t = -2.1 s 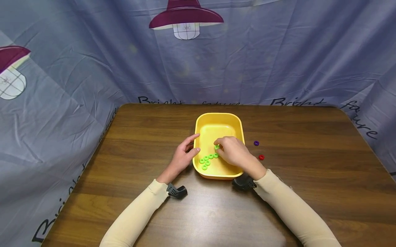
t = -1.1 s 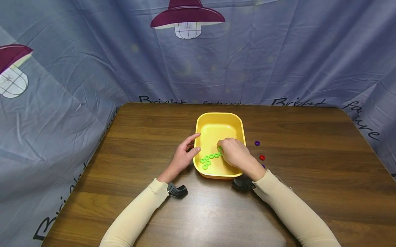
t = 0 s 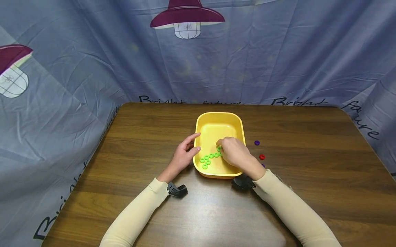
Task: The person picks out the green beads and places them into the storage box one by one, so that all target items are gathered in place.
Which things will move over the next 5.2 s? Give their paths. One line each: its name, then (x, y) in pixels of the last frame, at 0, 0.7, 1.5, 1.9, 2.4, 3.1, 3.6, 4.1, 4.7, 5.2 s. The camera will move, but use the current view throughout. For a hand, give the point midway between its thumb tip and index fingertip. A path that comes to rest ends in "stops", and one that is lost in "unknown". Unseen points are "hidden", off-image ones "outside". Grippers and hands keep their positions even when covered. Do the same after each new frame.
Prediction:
green ring bead: hidden (250, 163) (250, 163) (250, 163) (250, 163) (250, 163) (250, 163) (251, 160) (253, 144) (239, 135)
right hand: (226, 150) (227, 136) (253, 144) (256, 154) (252, 163) (253, 165) (253, 165) (254, 162) (256, 145) (242, 136)

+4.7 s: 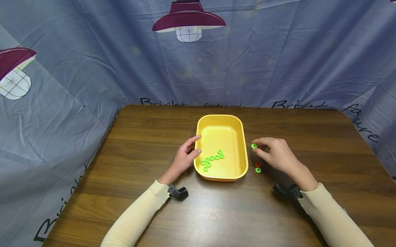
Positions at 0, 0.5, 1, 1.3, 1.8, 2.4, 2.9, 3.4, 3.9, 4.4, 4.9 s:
green ring bead: (254, 146) (239, 137) (223, 142) (220, 146) (221, 147) (222, 149) (223, 150) (223, 152) stops
right hand: (257, 147) (243, 139) (226, 144) (224, 147) (225, 150) (229, 151) (233, 152) (230, 153) stops

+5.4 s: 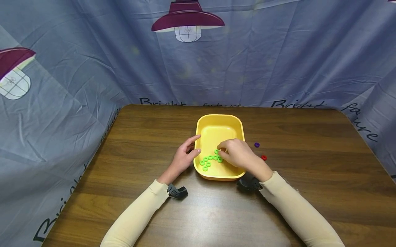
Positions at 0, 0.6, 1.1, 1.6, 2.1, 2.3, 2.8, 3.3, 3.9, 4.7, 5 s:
green ring bead: hidden (257, 169) (257, 169) (257, 169) (257, 170) (257, 170) (257, 172) (257, 173) (258, 163) (234, 143) (226, 144)
right hand: (223, 152) (243, 144) (261, 159) (264, 171) (262, 173) (262, 173) (260, 175) (260, 175) (261, 166) (238, 144) (231, 145)

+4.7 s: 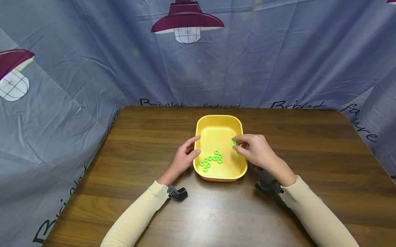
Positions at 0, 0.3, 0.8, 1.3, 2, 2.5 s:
green ring bead: (234, 143) (226, 144) (222, 146) (220, 149) (222, 151) (223, 153)
right hand: (238, 145) (230, 146) (225, 149) (224, 150) (229, 153) (230, 153)

